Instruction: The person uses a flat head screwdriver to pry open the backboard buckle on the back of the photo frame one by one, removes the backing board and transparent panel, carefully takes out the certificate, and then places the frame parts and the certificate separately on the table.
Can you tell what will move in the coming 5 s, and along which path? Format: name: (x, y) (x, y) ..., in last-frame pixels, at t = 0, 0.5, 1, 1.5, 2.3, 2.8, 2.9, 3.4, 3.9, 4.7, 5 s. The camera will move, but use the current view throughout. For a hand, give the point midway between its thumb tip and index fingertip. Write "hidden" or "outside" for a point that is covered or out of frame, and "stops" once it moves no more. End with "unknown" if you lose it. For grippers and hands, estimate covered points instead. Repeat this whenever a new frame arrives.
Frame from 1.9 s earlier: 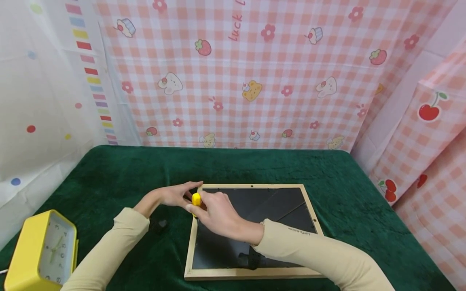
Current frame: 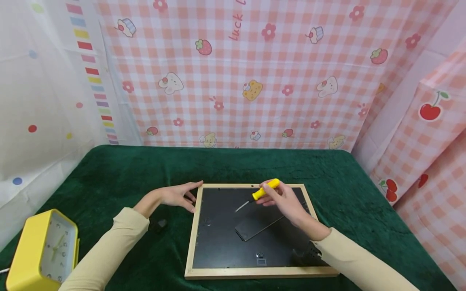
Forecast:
wooden photo frame with black backing: (256, 226) (256, 226) (258, 225) (256, 226) (255, 224) (256, 225) (255, 224) (250, 221) stops
yellow-handled flat head screwdriver: (258, 195) (306, 181) (299, 183) (306, 191) (314, 208) (307, 229) (305, 233) (299, 243) (302, 204) (311, 195) (329, 209)
left hand: (201, 193) (202, 190) (203, 189) (209, 190) (189, 201) (202, 184) (206, 184) (217, 178) (213, 201) (190, 227) (181, 206)
right hand: (259, 183) (305, 175) (300, 175) (306, 183) (310, 197) (299, 216) (296, 219) (289, 225) (296, 191) (299, 182) (315, 197)

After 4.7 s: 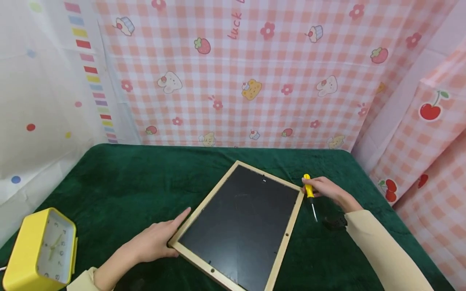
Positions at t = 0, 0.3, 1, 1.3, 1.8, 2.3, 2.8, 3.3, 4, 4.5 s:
wooden photo frame with black backing: (242, 224) (245, 222) (248, 214) stops
yellow-handled flat head screwdriver: (310, 195) (328, 209) (332, 246) (332, 244) (300, 184) (261, 190) (224, 199) (219, 200) stops
left hand: (188, 227) (180, 206) (193, 180) (194, 178) (195, 184) (195, 184) (195, 183) (194, 186) (188, 212) (187, 212)
right hand: (298, 182) (314, 197) (310, 234) (308, 231) (298, 176) (264, 182) (229, 194) (223, 195) stops

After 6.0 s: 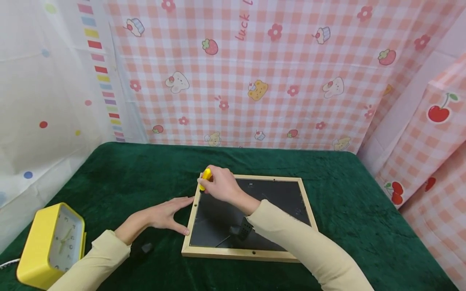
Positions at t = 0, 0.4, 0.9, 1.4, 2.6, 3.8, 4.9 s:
wooden photo frame with black backing: (251, 213) (251, 213) (251, 213) (251, 213) (251, 213) (255, 216) (257, 223)
yellow-handled flat head screwdriver: (204, 184) (200, 182) (202, 182) (204, 184) (288, 176) (319, 213) (290, 202)
right hand: (201, 179) (196, 177) (198, 178) (201, 178) (290, 171) (312, 202) (291, 192)

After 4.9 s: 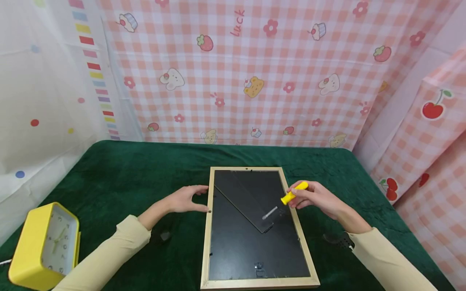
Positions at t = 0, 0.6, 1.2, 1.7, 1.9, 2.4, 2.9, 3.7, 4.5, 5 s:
yellow-handled flat head screwdriver: (286, 200) (244, 189) (240, 191) (240, 191) (239, 192) (234, 186) (222, 179) (213, 176) (241, 196) (247, 236)
left hand: (210, 194) (207, 211) (208, 216) (209, 222) stops
right hand: (287, 190) (248, 183) (244, 186) (244, 187) (243, 187) (236, 180) (220, 175) (210, 172) (243, 190) (250, 227)

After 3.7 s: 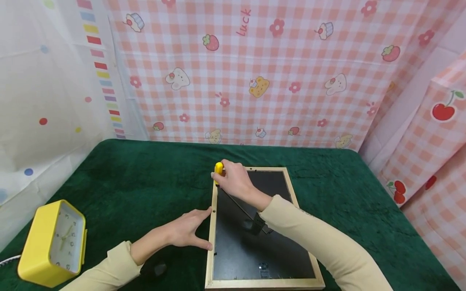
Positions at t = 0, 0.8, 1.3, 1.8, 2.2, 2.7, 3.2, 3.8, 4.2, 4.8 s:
yellow-handled flat head screwdriver: (218, 176) (246, 197) (251, 237) (247, 240) (245, 241) (245, 242) (244, 240) (242, 237) (240, 235) (237, 235)
right hand: (214, 172) (248, 190) (254, 228) (251, 232) (249, 233) (249, 233) (247, 231) (244, 229) (242, 228) (237, 231)

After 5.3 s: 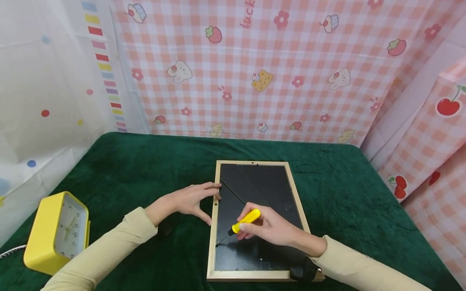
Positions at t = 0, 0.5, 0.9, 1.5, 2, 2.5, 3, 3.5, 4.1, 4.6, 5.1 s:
yellow-handled flat head screwdriver: (238, 227) (243, 231) (242, 233) (229, 228) (214, 218) (225, 223) (232, 220) (265, 198) (334, 211) (344, 220) (346, 223)
right hand: (239, 223) (245, 223) (242, 227) (225, 227) (210, 223) (219, 223) (230, 215) (265, 190) (334, 203) (347, 214) (343, 213)

